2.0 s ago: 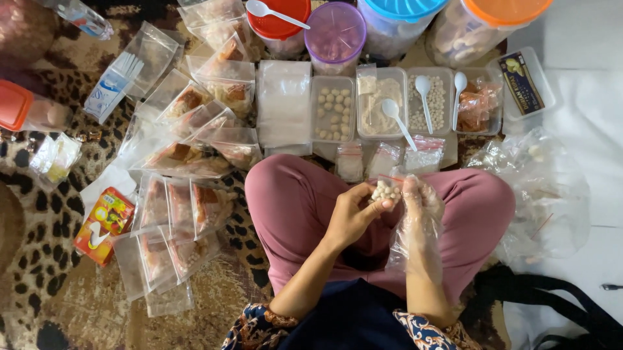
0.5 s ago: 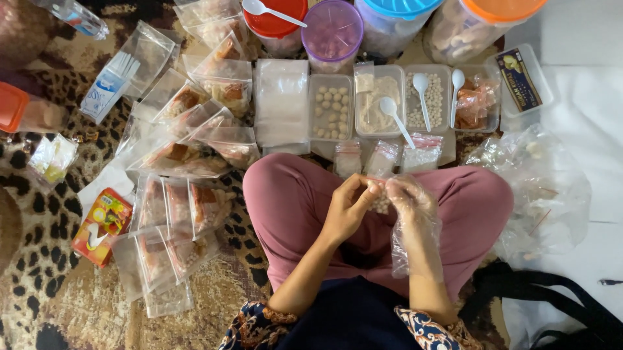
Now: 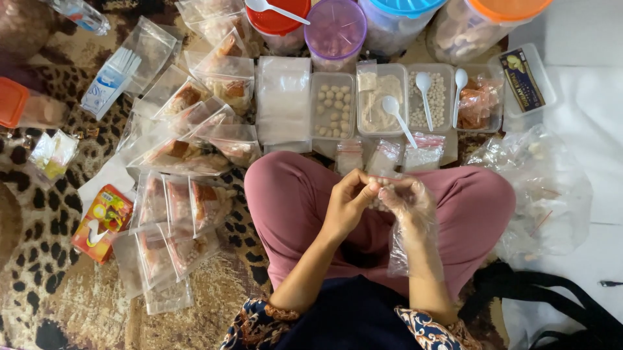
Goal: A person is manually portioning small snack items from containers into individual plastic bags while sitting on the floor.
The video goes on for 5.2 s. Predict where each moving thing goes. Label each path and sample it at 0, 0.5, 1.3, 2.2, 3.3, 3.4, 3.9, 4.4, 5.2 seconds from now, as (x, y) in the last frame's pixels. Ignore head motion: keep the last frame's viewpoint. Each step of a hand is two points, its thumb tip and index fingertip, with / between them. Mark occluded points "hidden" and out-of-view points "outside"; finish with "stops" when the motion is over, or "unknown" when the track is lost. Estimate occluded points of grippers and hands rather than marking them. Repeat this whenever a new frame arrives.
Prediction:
small zip bag of white snack balls: (379, 192) (385, 187) (381, 188) (369, 180) (366, 75) stops
left hand: (377, 184)/(375, 187) (385, 194)/(380, 192) (388, 200)/(379, 198) (368, 174)/(363, 177) (319, 101)/(322, 98) (320, 100)/(323, 99) (321, 99)/(324, 97) (321, 108)/(324, 106) (326, 110)/(329, 109)
right hand: (368, 190)/(378, 186) (383, 183)/(383, 187) (396, 175)/(394, 178) (366, 192)/(373, 177) (373, 76)/(382, 66) (374, 73)/(382, 62) (460, 97)/(459, 99) (446, 146)/(462, 142) (431, 155)/(431, 161)

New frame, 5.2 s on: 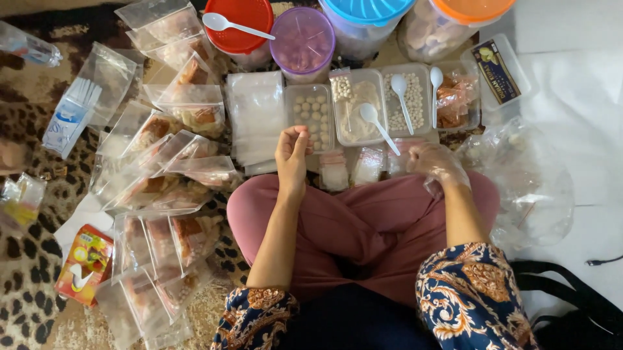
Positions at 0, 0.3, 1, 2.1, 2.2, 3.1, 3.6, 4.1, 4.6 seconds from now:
small clear zip bag with red seal: (415, 151) (420, 149) (371, 185) (368, 183) (368, 184) (364, 154) (373, 153) (371, 145) (377, 152)
left hand: (303, 133)/(306, 131) (311, 134)/(314, 131) (360, 183)/(364, 180) (361, 181)/(364, 176) (363, 181)/(365, 177) (349, 155)/(348, 151) (365, 172)/(365, 170) (368, 179)/(368, 167) (368, 177)/(374, 166)
right hand: (415, 164)/(416, 168) (436, 154)/(440, 153) (376, 181)/(381, 159) (368, 174)/(374, 155) (369, 175)/(375, 156) (384, 164)/(395, 154) (369, 174)/(367, 176) (374, 170)/(371, 179) (369, 175)/(370, 174)

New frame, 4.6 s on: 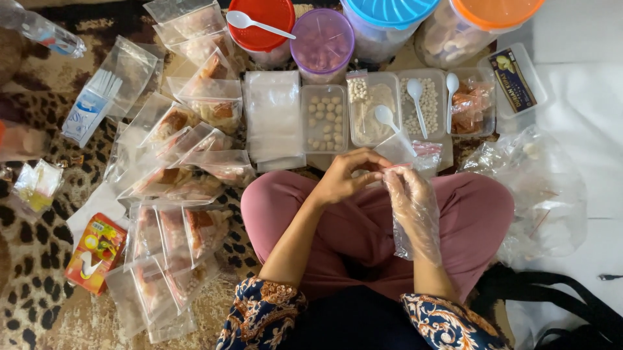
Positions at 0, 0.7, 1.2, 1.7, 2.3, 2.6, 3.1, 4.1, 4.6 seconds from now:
small clear zip bag with red seal: (394, 152) (384, 147) (380, 142) (379, 156) (355, 147) (364, 141) (382, 134) (382, 145) (387, 174)
left hand: (384, 176)/(390, 165) (381, 169)/(378, 168) (380, 168)/(371, 169) (378, 168)/(370, 168) (378, 172)/(371, 171) (384, 178)/(372, 178) (370, 151)/(374, 153) (380, 182)/(408, 155) (385, 192)/(397, 164)
right hand: (385, 173)/(386, 173) (383, 168)/(384, 174) (379, 174)/(383, 161) (395, 167)/(399, 173) (378, 163)/(376, 156) (380, 173)/(370, 151) (396, 175)/(401, 144) (391, 178)/(387, 173) (382, 178)/(386, 177)

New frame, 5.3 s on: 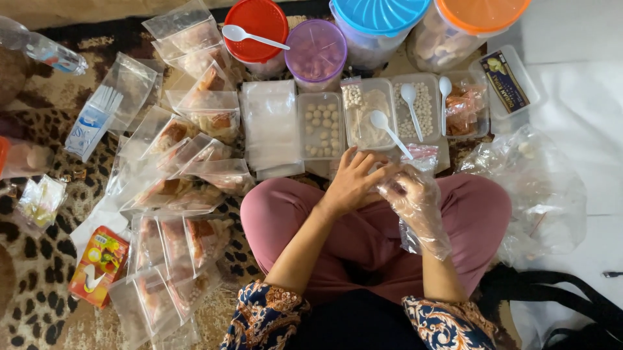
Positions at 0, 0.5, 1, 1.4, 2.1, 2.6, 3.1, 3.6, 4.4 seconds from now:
small clear zip bag with red seal: (380, 177) (377, 164) (284, 106) (248, 97) (249, 93) (257, 88) (259, 85) (263, 81) (258, 94)
round purple lid: (315, 51) (315, 51) (315, 51) (315, 51) (315, 48) (317, 50) (314, 42) outside outside
left hand: (386, 196)/(391, 170) (386, 179)/(377, 144) (282, 85)/(267, 86) (258, 82)/(236, 87) (259, 82)/(237, 86) (268, 77)/(249, 77) (273, 76)/(250, 75) (271, 74)/(256, 73) (259, 83)/(236, 85)
right hand: (378, 180)/(387, 185) (389, 176)/(382, 169) (376, 110)/(371, 100) (292, 57)/(283, 37) (296, 75)/(298, 49) (318, 69)/(314, 62) (321, 61)/(303, 55) (360, 12)/outside (309, 62)/(306, 57)

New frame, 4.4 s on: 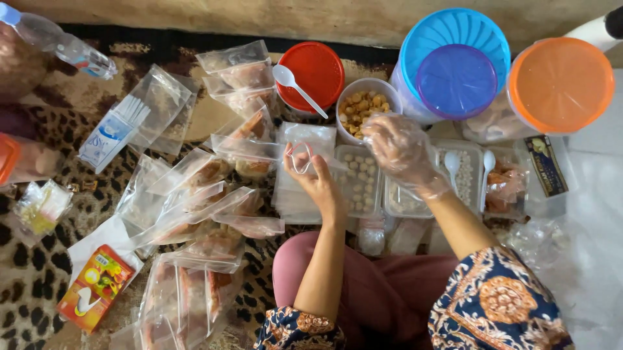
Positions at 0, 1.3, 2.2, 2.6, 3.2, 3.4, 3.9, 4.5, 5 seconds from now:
small clear zip bag with red seal: (310, 161) (308, 157) (311, 153) (317, 151) (321, 150) (321, 150) (321, 150) (351, 149) (370, 155)
white plastic spoon: (298, 89) (372, 114) (386, 127) (376, 121) (376, 125) (378, 127) (378, 134) (391, 126) (421, 149)
left hand: (316, 153)/(286, 145) (319, 154)/(287, 145) (329, 151)/(297, 140) (334, 149)/(302, 137) (334, 149)/(306, 135) (335, 149)/(307, 136) (334, 149)/(308, 136) (371, 154)/(340, 129) (386, 164)/(364, 135)
right hand: (369, 135)/(367, 131) (384, 127)/(381, 125) (401, 134)/(398, 136) (384, 132)/(384, 137) (377, 129)/(380, 132) (385, 128)/(380, 131) (380, 132)/(377, 130) (397, 131)/(396, 128) (433, 151)/(426, 151)

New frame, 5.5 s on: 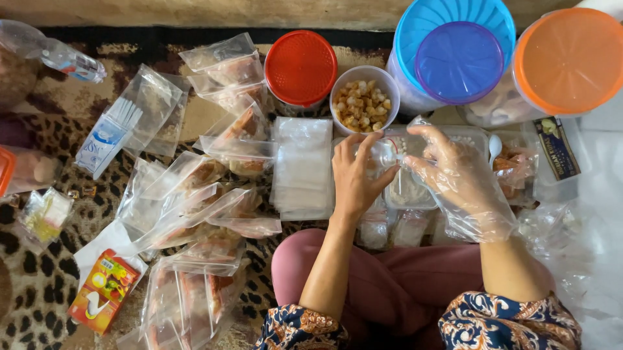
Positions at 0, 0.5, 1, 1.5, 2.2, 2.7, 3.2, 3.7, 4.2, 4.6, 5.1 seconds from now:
small clear zip bag with red seal: (382, 154) (386, 154) (396, 149) (402, 159) (401, 157) (405, 163) (403, 158) (396, 152) (391, 152) (388, 147) (399, 156)
white plastic spoon: (405, 158) (414, 160) (422, 161) (424, 169) (445, 163) (431, 168) (420, 177) (415, 173) (406, 176) (417, 172) (417, 170)
left hand: (396, 169)/(380, 132) (358, 152)/(338, 124) (373, 155)/(375, 147) (391, 165)/(387, 151) (385, 164)/(391, 152) (389, 165)/(400, 151) (376, 155)/(376, 178) (391, 167)/(397, 144) (393, 172)/(384, 132) (378, 158)/(377, 147) (396, 172)/(388, 142)
right hand: (408, 162)/(409, 134) (431, 173)/(429, 160) (429, 174)/(435, 165) (431, 180)/(444, 182) (473, 185)/(474, 171) (457, 188)/(455, 172) (451, 190)/(447, 180) (440, 184)/(436, 174) (425, 189)/(420, 183) (435, 185)/(433, 180) (438, 180)/(435, 176)

